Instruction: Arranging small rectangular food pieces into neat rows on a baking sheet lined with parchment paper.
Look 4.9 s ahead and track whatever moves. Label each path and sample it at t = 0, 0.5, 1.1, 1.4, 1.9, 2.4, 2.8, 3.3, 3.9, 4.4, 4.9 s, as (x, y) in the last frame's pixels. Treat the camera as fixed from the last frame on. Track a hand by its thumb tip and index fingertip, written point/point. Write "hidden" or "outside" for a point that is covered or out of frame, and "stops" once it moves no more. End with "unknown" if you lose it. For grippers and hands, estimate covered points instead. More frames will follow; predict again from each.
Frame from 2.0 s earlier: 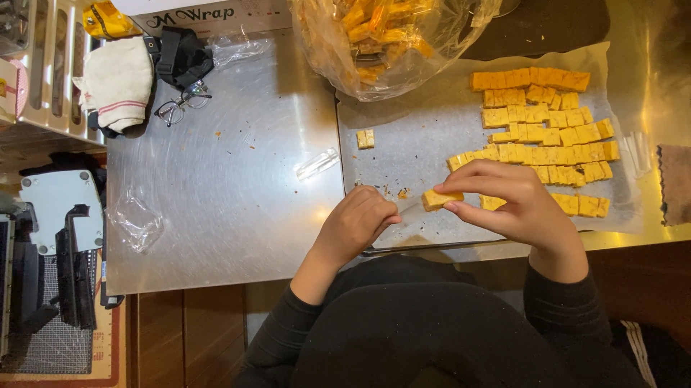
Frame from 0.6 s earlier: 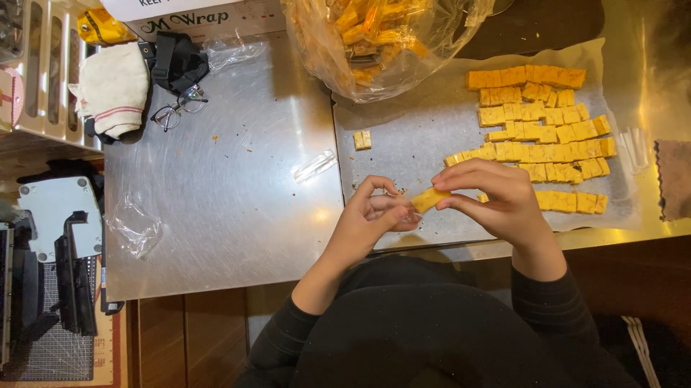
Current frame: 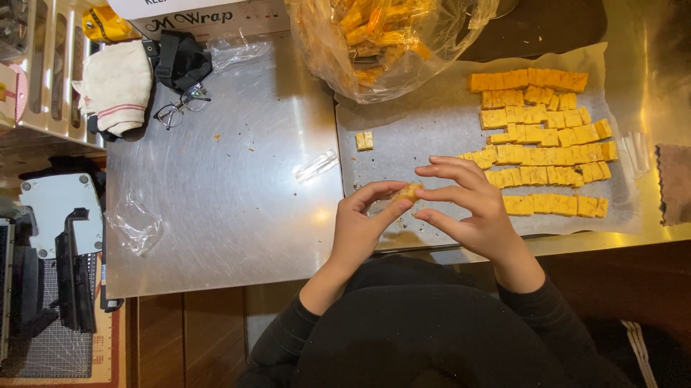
yellow rectangular food piece: (407, 195) (406, 204) (389, 123) (383, 92) hidden hidden hidden hidden hidden hidden hidden
small clear plastic wrapper: (403, 200) (399, 208) (412, 189) (389, 91) hidden hidden hidden hidden hidden hidden hidden
small clear plastic wrapper: hidden hidden hidden hidden (323, 165) (362, 180) (395, 190) (406, 191) (413, 202) (395, 208) hidden
left hand: (414, 204)/(406, 182) (421, 214)/(413, 183) (410, 186)/(389, 160) (329, 169)/(322, 157) (314, 177)/(309, 163) (352, 188)/(362, 178) (398, 180)/(359, 142) (409, 200)/(397, 181) (418, 206)/(417, 193) (406, 205)/(396, 204) (352, 180)/(345, 181)
right hand: (413, 213)/(415, 195) (425, 221)/(423, 205) (417, 193)/(411, 174) (406, 83)/(407, 72) (360, 65)/(364, 31) (387, 186)/(383, 162) (400, 199)/(412, 172) (424, 201)/(423, 191) (423, 209)/(416, 202) (399, 213)/(400, 214) (362, 158)/(361, 132)

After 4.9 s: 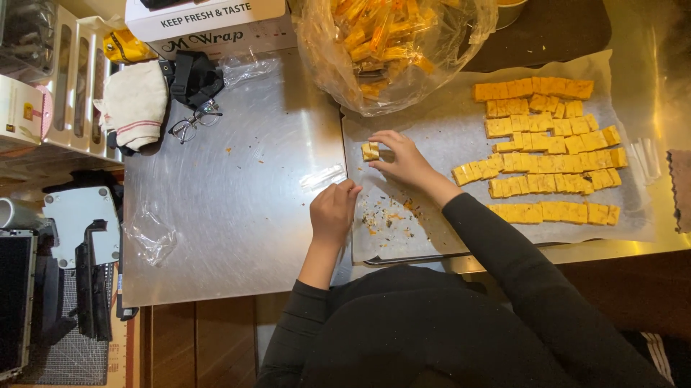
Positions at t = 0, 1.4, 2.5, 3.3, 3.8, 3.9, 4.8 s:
yellow rectangular food piece: (375, 151) (401, 159) (430, 192) (443, 209) (429, 208) (427, 206) (404, 203)
small clear plastic wrapper: hidden hidden (405, 207) (419, 211) (410, 213) (414, 214) (403, 206)
yellow rectangular food piece: (366, 152) (381, 148) stops
left hand: (359, 186)/(352, 188) (375, 190)/(368, 191) (401, 214)/(388, 213) (415, 218)/(401, 213) (424, 222)/(403, 198) (417, 214)/(423, 203) (424, 198)/(427, 187)
right hand: (369, 166)/(368, 140) (398, 170)/(392, 150) (439, 193)/(433, 184) (452, 215)/(445, 202) (437, 213)/(428, 200) (436, 210)/(427, 195) (422, 209)/(414, 202)

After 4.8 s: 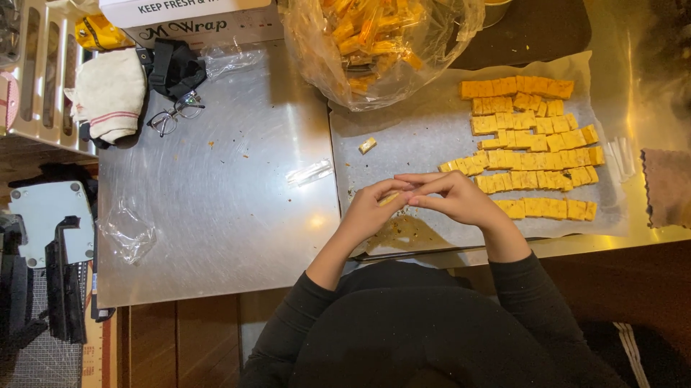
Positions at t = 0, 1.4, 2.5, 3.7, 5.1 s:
yellow rectangular food piece: (367, 144) (367, 144) (367, 144) (367, 144) (416, 201)
small clear plastic wrapper: hidden (350, 176) (397, 198) (374, 203) (386, 205)
left hand: (410, 194)/(412, 183) (347, 176)/(354, 172) (398, 197)/(379, 179) (379, 203)/(367, 205) (378, 217)/(367, 214)
right hand: (407, 205)/(399, 197) (356, 171)/(349, 147) (401, 197)/(404, 174) (379, 202)/(380, 205) (425, 201)/(420, 189)

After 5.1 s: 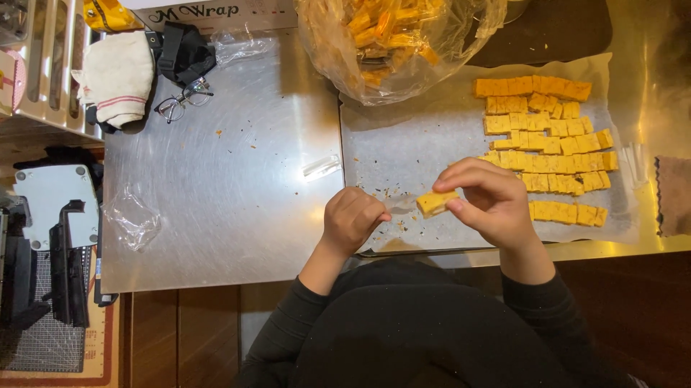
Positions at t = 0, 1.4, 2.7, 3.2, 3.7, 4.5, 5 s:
yellow rectangular food piece: (436, 202) (438, 206) (432, 203) (442, 205) (432, 201) (415, 207) (403, 179)
small clear plastic wrapper: (401, 204) (413, 207) (413, 204) (425, 207) (422, 205) (410, 210) (393, 189)
left hand: (393, 215)/(381, 212) (399, 214)/(406, 217) (408, 212)/(395, 194) (421, 222)/(406, 198) (423, 222)/(409, 185) (432, 211)/(416, 178) (392, 168)/(381, 155)
right hand: (444, 202)/(438, 189) (452, 212)/(448, 213) (443, 207)/(436, 192) (454, 213)/(452, 195) (436, 212)/(452, 177) (423, 218)/(425, 204) (417, 180)/(412, 176)

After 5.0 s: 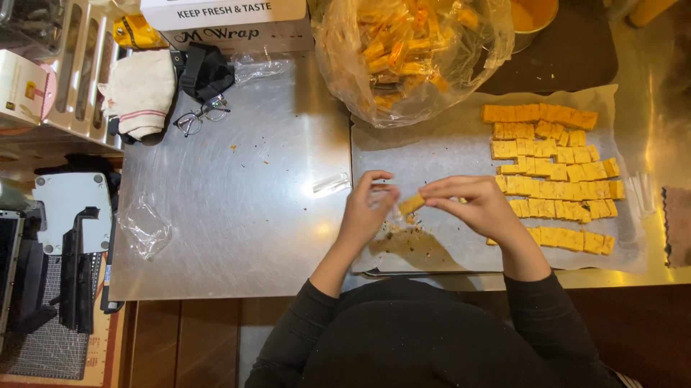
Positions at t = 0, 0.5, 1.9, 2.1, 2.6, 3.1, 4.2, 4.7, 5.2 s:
small clear plastic wrapper: hidden (331, 185) (420, 199) (433, 216) (444, 215) (439, 231) (429, 232) (424, 224) (421, 235)
left hand: (401, 192)/(390, 178) (325, 201)/(334, 188) (425, 208)/(419, 185) (437, 213)/(422, 190) (434, 223)/(439, 210) (439, 231)/(438, 227) (429, 226)/(417, 227) (429, 220)/(428, 219) (423, 225)/(416, 225)
right hand: (425, 204)/(421, 200) (370, 27)/(388, 11) (420, 227)/(437, 191) (426, 226)/(449, 186) (455, 226)/(449, 222) (447, 237)/(436, 231) (433, 244)/(430, 240) (426, 238)/(422, 227) (428, 240)/(427, 232)

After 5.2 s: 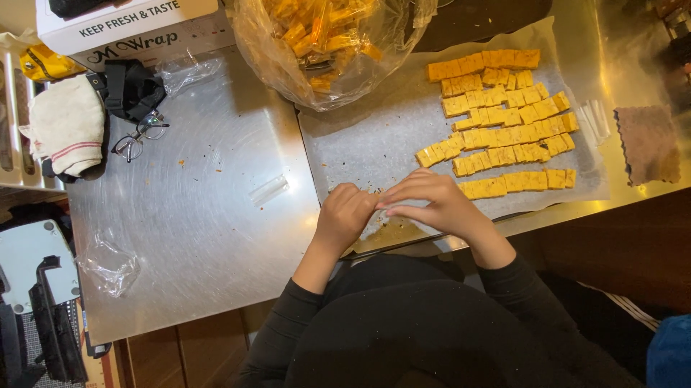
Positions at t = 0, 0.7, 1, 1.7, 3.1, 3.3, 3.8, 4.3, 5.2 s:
small clear plastic wrapper: (379, 211) (385, 221) (383, 218) (379, 219) (363, 144) stops
yellow rectangular food piece: (422, 158) (410, 157) (413, 157) (400, 160) (380, 166) (377, 162) (365, 166) (368, 168) (374, 171)
clump of stuck-together yellow food pieces: (434, 153) (420, 153) (423, 157) (413, 160) (401, 164) (403, 160) (407, 159) (414, 158) (408, 166)
left hand: (380, 200)/(374, 202) (380, 226)/(370, 222) (377, 226)/(367, 221) (377, 224)/(367, 219) (384, 176)/(375, 159) (381, 172)/(369, 157) (368, 175)/(357, 159) (355, 172)/(356, 160) (379, 186)/(372, 164)
right hand: (385, 215)/(382, 207) (416, 167)/(409, 155) (416, 168)/(415, 150) (408, 169)/(404, 154) (398, 177)/(401, 157) (398, 172)/(402, 151) (402, 171)/(405, 151) (418, 167)/(415, 148) (408, 178)/(406, 159)

